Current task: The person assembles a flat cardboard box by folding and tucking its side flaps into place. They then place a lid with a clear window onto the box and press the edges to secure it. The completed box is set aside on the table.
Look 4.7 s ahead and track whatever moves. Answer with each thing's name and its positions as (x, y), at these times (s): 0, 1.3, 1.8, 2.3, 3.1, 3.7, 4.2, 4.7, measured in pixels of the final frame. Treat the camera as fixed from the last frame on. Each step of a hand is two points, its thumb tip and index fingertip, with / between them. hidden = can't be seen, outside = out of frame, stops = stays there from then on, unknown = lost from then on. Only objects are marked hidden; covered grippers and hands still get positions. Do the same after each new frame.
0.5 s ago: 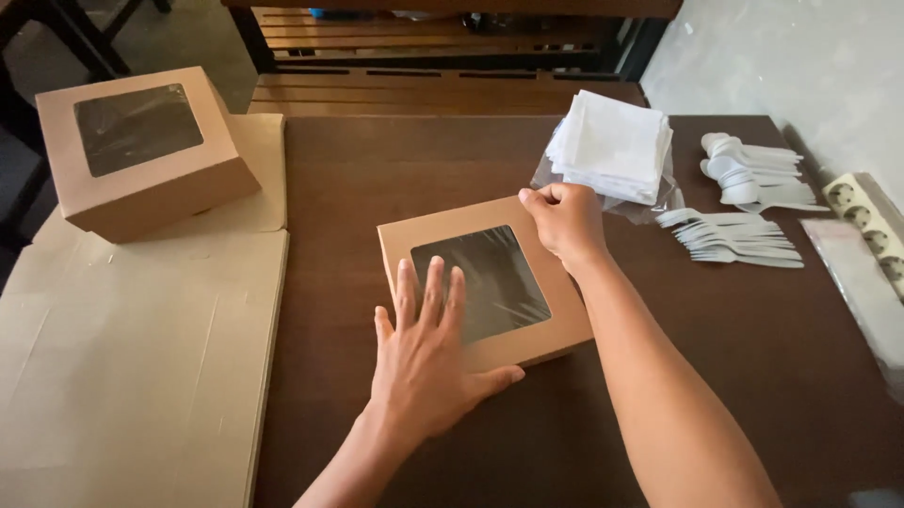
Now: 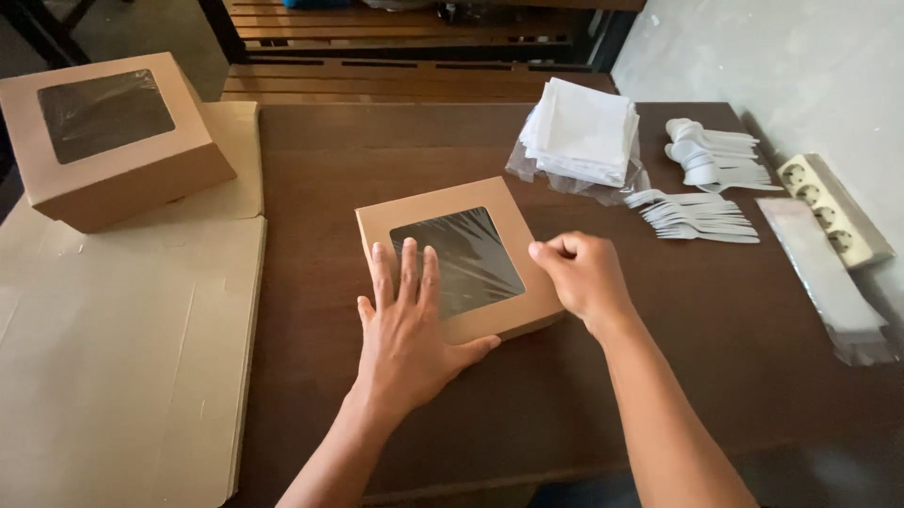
brown cardboard box with clear window: (455, 265) (464, 280) (467, 283) (465, 283) (461, 295) (473, 296) (480, 298) (481, 298)
left hand: (499, 343)/(426, 251) (462, 369)/(413, 272) (471, 373)/(404, 275) (470, 372)/(402, 273) (485, 418)/(415, 294) (490, 392)/(398, 313) (479, 399)/(428, 309) (482, 398)/(420, 309)
right hand: (534, 249)/(546, 273) (508, 190)/(511, 216) (521, 220)/(536, 246) (556, 287)/(561, 314) (528, 222)/(528, 236) (523, 206)/(534, 208) (520, 206)/(555, 230) (555, 274)/(577, 305)

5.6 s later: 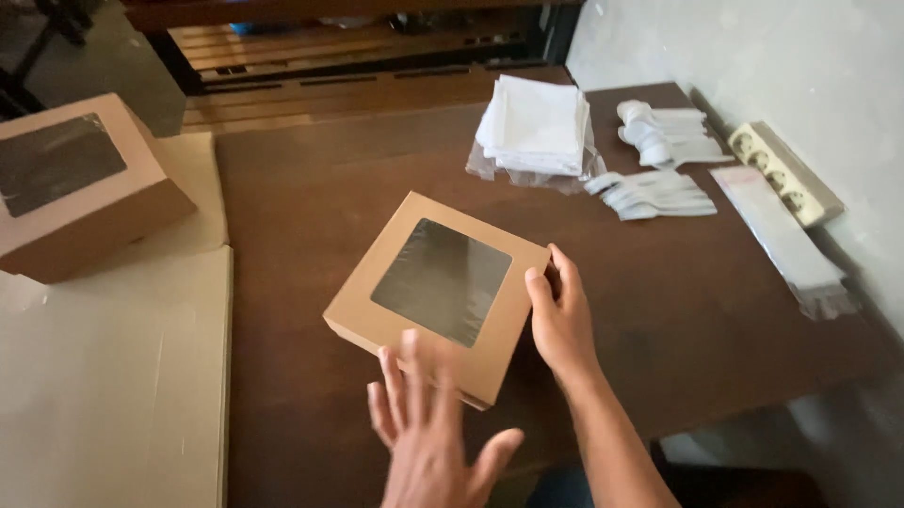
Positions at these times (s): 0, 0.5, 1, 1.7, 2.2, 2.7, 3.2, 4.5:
brown cardboard box with clear window: (441, 289) (427, 281) (386, 249) (395, 130) stops
brown cardboard box with clear window: (65, 179) (65, 179) (65, 179) (65, 179) (58, 175) (46, 170) (41, 167) (397, 70)
left hand: (508, 419)/(429, 339) (359, 294)/(345, 267) (317, 287)/(306, 263) (385, 335)/(361, 291) outside (30, 231)/(27, 259) (18, 245)/outside (331, 62)/(296, 42)
right hand: (534, 272)/(552, 247) (501, 294)/(523, 251) (448, 317)/(452, 256) (445, 182)/(444, 140) (471, 214)/(475, 177) (475, 215)/(470, 193) (480, 216)/(473, 195) (494, 193)/(493, 167)

